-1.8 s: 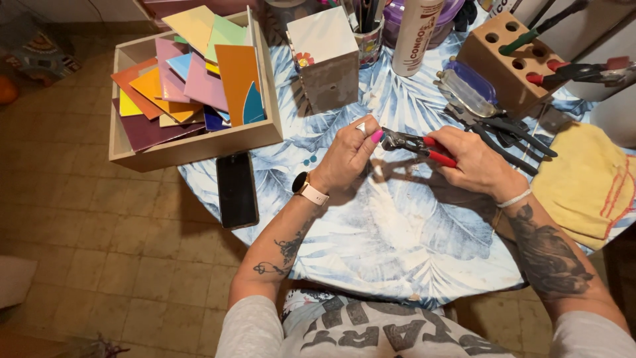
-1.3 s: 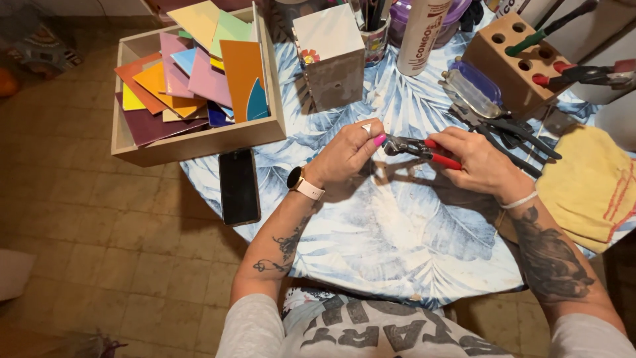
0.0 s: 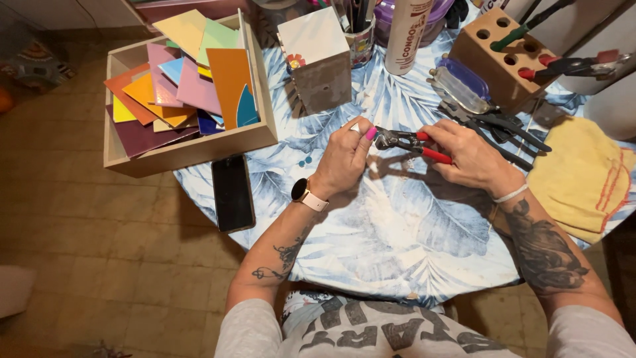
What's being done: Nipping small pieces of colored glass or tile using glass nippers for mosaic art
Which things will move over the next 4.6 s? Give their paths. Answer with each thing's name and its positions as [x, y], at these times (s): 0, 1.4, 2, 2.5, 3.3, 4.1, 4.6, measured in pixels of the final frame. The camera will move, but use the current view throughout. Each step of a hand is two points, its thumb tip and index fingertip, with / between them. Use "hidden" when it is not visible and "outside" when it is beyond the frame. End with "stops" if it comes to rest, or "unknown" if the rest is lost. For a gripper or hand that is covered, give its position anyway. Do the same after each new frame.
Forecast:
right hand: [433, 164]/[420, 131] [436, 167]/[423, 139] [436, 163]/[423, 140] [438, 163]/[423, 139] [436, 163]/[420, 137] [435, 166]/[419, 141] [435, 164]/[422, 144]

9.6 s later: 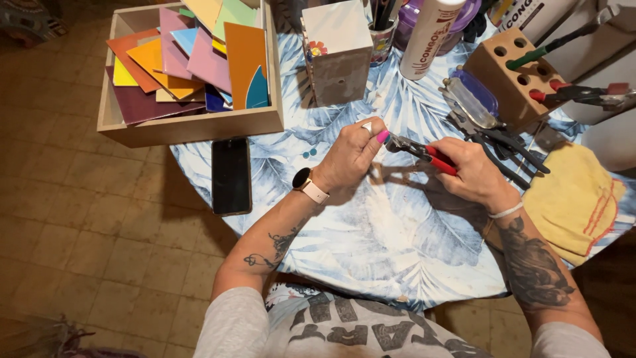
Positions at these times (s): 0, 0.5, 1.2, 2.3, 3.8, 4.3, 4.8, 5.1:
small rounded teal glass piece: [389, 139] [385, 149] [382, 155] [387, 135] [383, 146] [388, 137] stops
left hand: [383, 132]/[378, 147] [383, 141]/[380, 149] [380, 148]/[388, 154] [382, 128]/[378, 143] [381, 140]/[377, 150] [383, 131]/[382, 143] stops

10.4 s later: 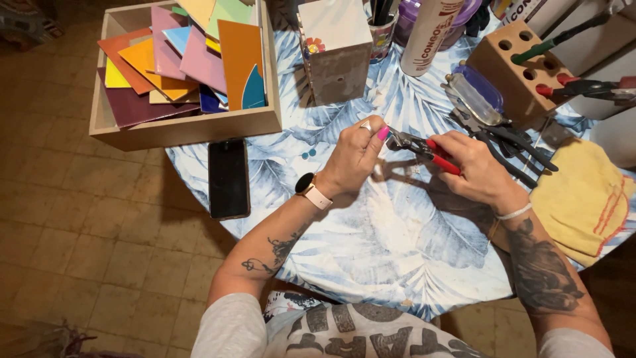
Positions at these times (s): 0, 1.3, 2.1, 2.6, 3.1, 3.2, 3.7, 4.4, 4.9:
small rounded teal glass piece: [389, 134] [386, 142] [385, 144] [385, 147] [384, 152] [383, 152] [381, 151] [389, 136] [388, 137]
left hand: [382, 130]/[379, 145] [383, 135]/[379, 148] [383, 138]/[378, 151] [380, 139]/[379, 151] [384, 146]/[363, 155] [383, 145]/[360, 156] [382, 144]/[362, 155] [383, 130]/[381, 145] [382, 132]/[380, 147]
right hand: [442, 172]/[429, 142] [441, 174]/[426, 145] [441, 175]/[425, 148] [441, 172]/[428, 152] [445, 178]/[423, 154] [445, 178]/[423, 154] [439, 178]/[423, 153] [441, 173]/[427, 144] [440, 174]/[426, 146]

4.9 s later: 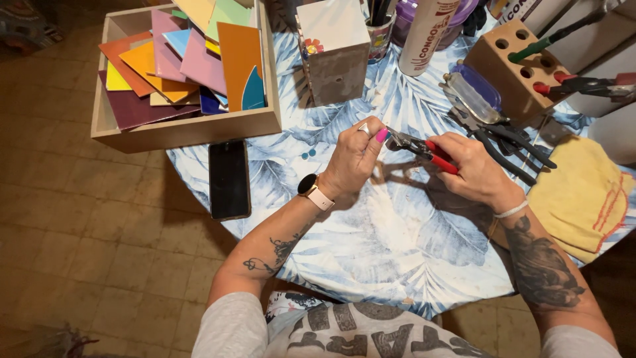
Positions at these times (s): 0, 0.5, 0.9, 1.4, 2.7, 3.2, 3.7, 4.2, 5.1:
red-handled glass nippers: [422, 149] [422, 149] [422, 150] [420, 148] [421, 153] [423, 154] [429, 138] [441, 128] [452, 131]
small rounded teal glass piece: [388, 135] [387, 136] [386, 136] [385, 135] [384, 145] [383, 145] [375, 120] [347, 137] [308, 161]
left hand: [381, 131]/[380, 146] [381, 131]/[380, 146] [380, 131]/[379, 146] [379, 132]/[378, 147] [381, 139]/[378, 148] [379, 137]/[377, 150] [370, 116]/[380, 133] [317, 143]/[314, 145] [310, 193]/[308, 165]
right hand: [440, 172]/[426, 144] [439, 172]/[426, 145] [438, 171]/[424, 143] [435, 172]/[423, 143] [441, 173]/[422, 145] [440, 170]/[428, 156] [439, 164]/[428, 146] [446, 153]/[440, 151] [450, 158]/[446, 154]

